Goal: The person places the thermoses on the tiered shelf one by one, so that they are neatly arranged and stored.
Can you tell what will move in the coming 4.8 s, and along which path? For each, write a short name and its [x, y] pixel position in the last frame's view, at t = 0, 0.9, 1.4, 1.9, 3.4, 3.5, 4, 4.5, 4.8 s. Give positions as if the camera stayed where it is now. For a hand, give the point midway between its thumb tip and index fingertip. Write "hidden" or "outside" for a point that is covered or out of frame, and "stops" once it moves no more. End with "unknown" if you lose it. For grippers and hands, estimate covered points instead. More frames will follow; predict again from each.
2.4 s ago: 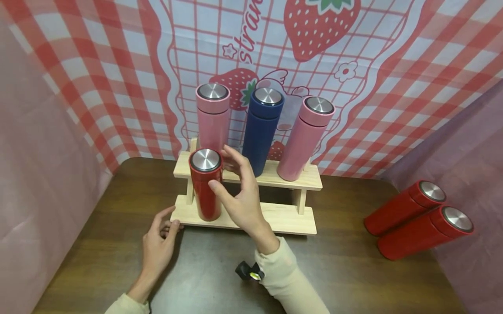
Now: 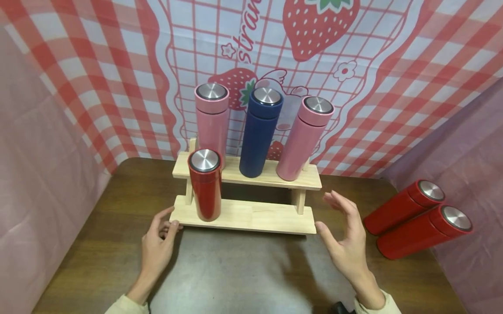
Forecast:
right hand: [329, 205] [372, 211] [410, 211] [452, 214] [468, 218] [467, 218] [462, 220] [455, 219] [455, 218]

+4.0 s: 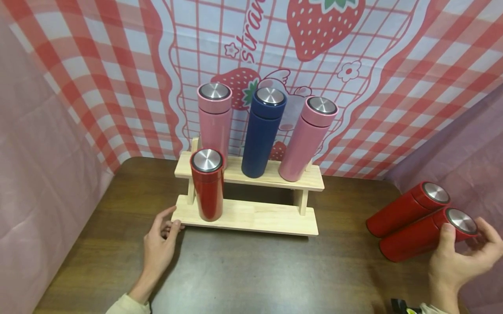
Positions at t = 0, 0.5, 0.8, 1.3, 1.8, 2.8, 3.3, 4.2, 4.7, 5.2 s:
red thermos with silver lid: [428, 235] [428, 235] [428, 235] [428, 236] [429, 238] [402, 236] [386, 235] [353, 231] [338, 229] [322, 223]

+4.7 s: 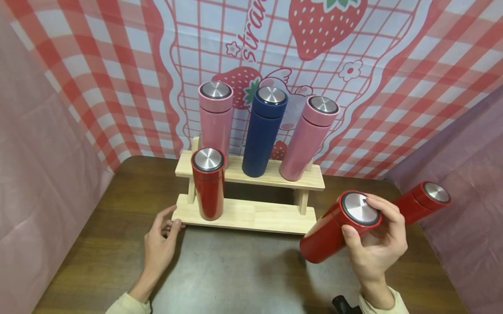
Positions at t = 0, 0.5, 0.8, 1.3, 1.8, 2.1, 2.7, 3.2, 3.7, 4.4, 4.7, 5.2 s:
red thermos with silver lid: [340, 229] [324, 223] [313, 218] [292, 212] [274, 208] [266, 205] [259, 196] [258, 192] stops
right hand: [359, 209] [342, 201] [330, 197] [306, 190] [285, 187] [276, 186] [268, 177] [267, 173] [266, 171] [266, 169] [265, 169] [275, 169]

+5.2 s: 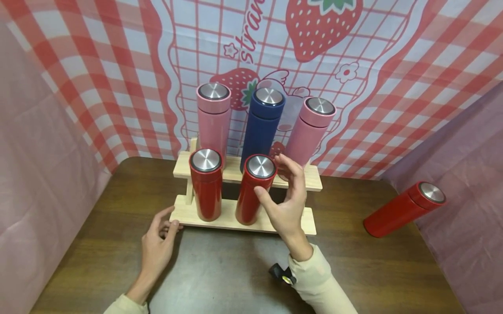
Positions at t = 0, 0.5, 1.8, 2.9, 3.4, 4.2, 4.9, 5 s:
right hand: [273, 169] [296, 173] [363, 180] [431, 178] [466, 186] [452, 188] [438, 190] [436, 190]

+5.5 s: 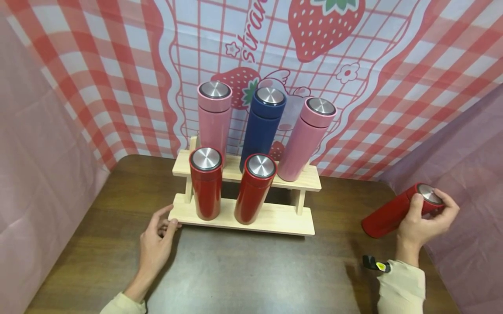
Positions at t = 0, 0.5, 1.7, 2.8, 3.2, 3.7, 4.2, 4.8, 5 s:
red thermos with silver lid: [402, 210] [402, 211] [395, 205] [372, 203] [353, 202] [332, 199] [316, 197] [301, 196] [299, 196]
right hand: [430, 192] [431, 192] [424, 185] [404, 180] [380, 178] [354, 176] [337, 172] [317, 173] [314, 174]

